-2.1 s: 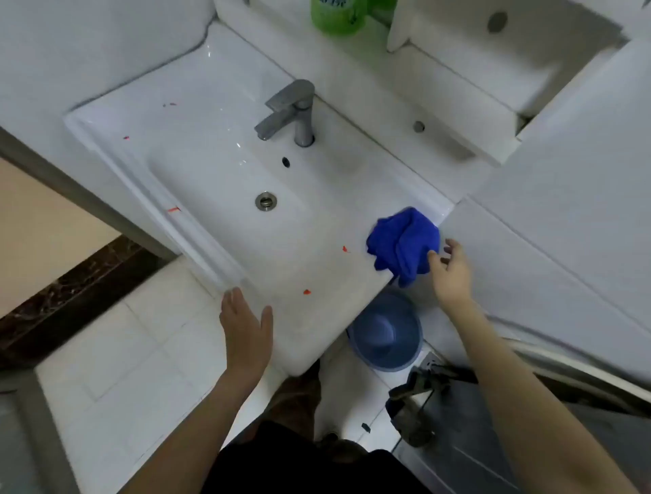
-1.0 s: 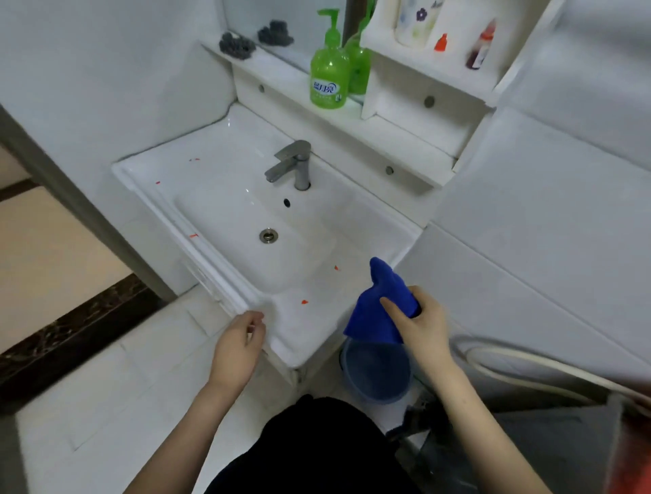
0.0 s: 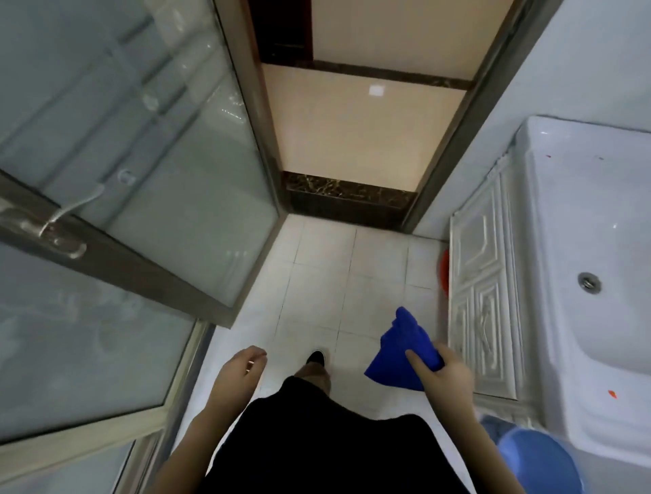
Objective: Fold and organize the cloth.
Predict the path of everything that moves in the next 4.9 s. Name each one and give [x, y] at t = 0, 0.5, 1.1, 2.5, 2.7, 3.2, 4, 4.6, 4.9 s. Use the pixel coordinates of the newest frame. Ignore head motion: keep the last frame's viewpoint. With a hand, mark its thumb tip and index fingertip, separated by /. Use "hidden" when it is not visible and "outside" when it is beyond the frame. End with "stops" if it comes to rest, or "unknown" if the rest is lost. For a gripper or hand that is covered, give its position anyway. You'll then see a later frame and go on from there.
blue cloth: [401, 353] [448, 265] [502, 143] [541, 172] [553, 164] [553, 171] [552, 170] [561, 161] [550, 160]
left hand: [263, 357]/[270, 359] [328, 219]/[334, 221] [397, 127]/[400, 130] [531, 135]/[531, 138] [544, 138]/[546, 141] [530, 158]/[554, 164] [545, 158]/[537, 154] [564, 129]/[563, 131] [551, 132]/[549, 127]
right hand: [410, 354]/[418, 361] [456, 262]/[463, 269] [505, 145]/[514, 147] [558, 176]/[567, 182] [531, 156]/[548, 169] [544, 176]/[547, 173] [560, 169]/[551, 168] [606, 180]/[589, 179] [592, 182]/[588, 179]

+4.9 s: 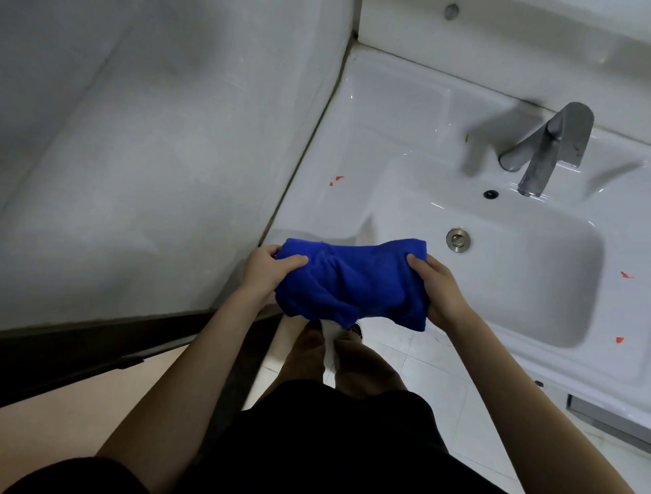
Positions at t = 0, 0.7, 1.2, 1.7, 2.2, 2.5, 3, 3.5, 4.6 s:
blue cloth: [353, 281] [357, 282] [357, 277] [328, 271] [330, 280] [348, 290] [347, 284] [354, 285] [350, 275]
left hand: [306, 256]/[294, 251] [297, 277]/[281, 265] [307, 260]/[300, 248] [291, 246]/[307, 254] [309, 259]/[304, 250] [317, 263]/[310, 256] [320, 266]/[313, 261] [327, 274]/[321, 263] [338, 268]/[333, 255]
right hand: [409, 257]/[399, 254] [423, 256]/[417, 262] [409, 256]/[399, 241] [313, 287]/[308, 268] [355, 265]/[357, 263] [370, 268]/[379, 256] [363, 271]/[368, 251] [375, 274]/[379, 257] [352, 259]/[357, 261]

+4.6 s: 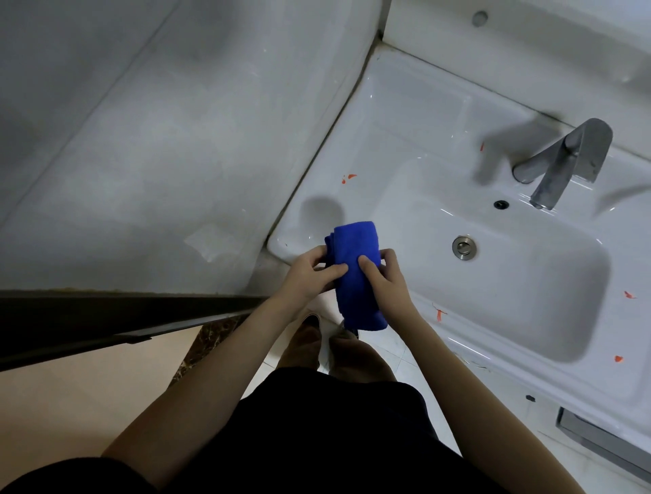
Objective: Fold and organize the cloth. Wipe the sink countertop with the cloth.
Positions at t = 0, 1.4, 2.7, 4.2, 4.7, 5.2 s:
blue cloth: [356, 273] [382, 178] [361, 178] [341, 184] [319, 242] [318, 246]
left hand: [345, 265]/[341, 252] [309, 227]/[306, 196] [306, 223]/[307, 196] [311, 270]/[298, 252] stops
right hand: [360, 257]/[364, 260] [381, 192]/[390, 174] [360, 186]/[362, 169] [338, 186]/[348, 177] [313, 252]/[316, 240] [309, 251]/[311, 243]

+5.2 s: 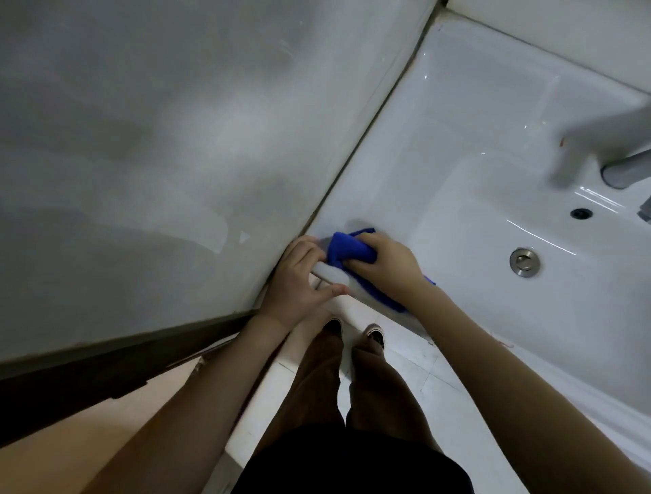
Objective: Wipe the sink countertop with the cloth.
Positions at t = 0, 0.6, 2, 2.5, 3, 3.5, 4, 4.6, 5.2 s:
blue cloth: [354, 255] [373, 229] [498, 156] [412, 203] [533, 135] [538, 138] [540, 139] [404, 146] [357, 243]
right hand: [343, 261]/[346, 251] [365, 240]/[372, 221] [490, 156]/[505, 151] [407, 206]/[411, 187] [536, 130]/[555, 125] [541, 127]/[553, 127] [549, 127]/[561, 130] [397, 143]/[403, 135] [350, 240]/[356, 224]

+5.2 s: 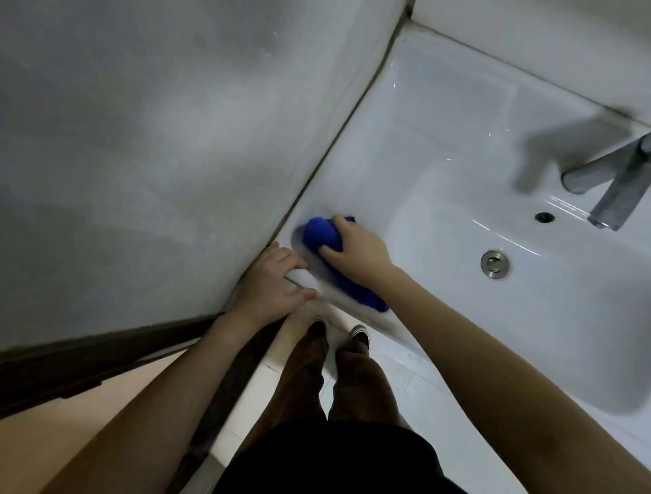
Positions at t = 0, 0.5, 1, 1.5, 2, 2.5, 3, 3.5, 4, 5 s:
blue cloth: [328, 247] [357, 290] [425, 324] [546, 400] [522, 387] [421, 328] [450, 341] [542, 391] outside [572, 412]
left hand: [318, 292]/[307, 268] [319, 295]/[306, 272] [319, 295]/[304, 274] [312, 289]/[303, 269] [313, 290]/[305, 268] [343, 308]/[339, 291] [425, 350]/[396, 331] [422, 349]/[395, 329] [421, 347]/[394, 328] [407, 338]/[395, 327]
right hand: [320, 244]/[327, 228] [339, 285]/[359, 297] [413, 315]/[432, 330] [538, 383]/[554, 404] [515, 373]/[533, 396] [412, 320]/[429, 335] [443, 339]/[458, 353] [534, 384]/[549, 397] outside [570, 407]/[581, 419]

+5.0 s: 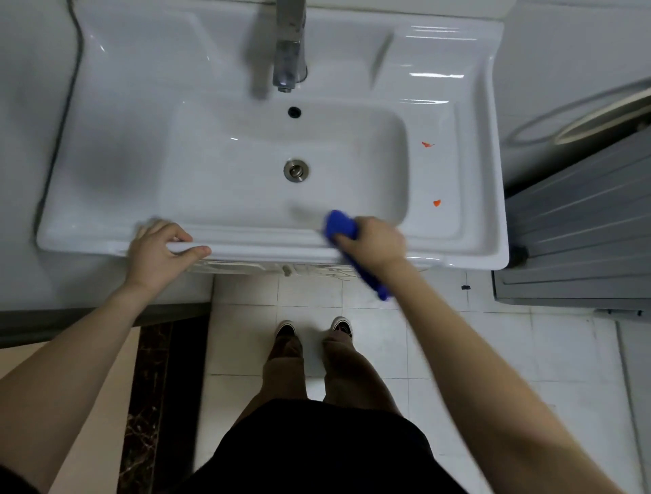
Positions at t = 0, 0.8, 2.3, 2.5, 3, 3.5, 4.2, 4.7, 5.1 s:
blue cloth: [346, 239] [340, 240] [453, 245] [452, 244] [469, 242] [473, 166] [477, 179] [467, 131] [479, 187]
left hand: [206, 251]/[188, 247] [209, 252]/[189, 248] [210, 246]/[195, 239] [292, 230]/[278, 210] [401, 261]/[392, 254] [403, 257]/[394, 253] [407, 256]/[392, 252] [412, 255]/[394, 251] [414, 254]/[396, 250]
right hand: [339, 236]/[357, 241] [331, 233]/[350, 240] [445, 232]/[460, 247] [445, 232]/[461, 246] [462, 241]/[479, 245] [467, 171]/[478, 160] [472, 182]/[478, 170] [464, 134]/[473, 125] [478, 192]/[476, 178]

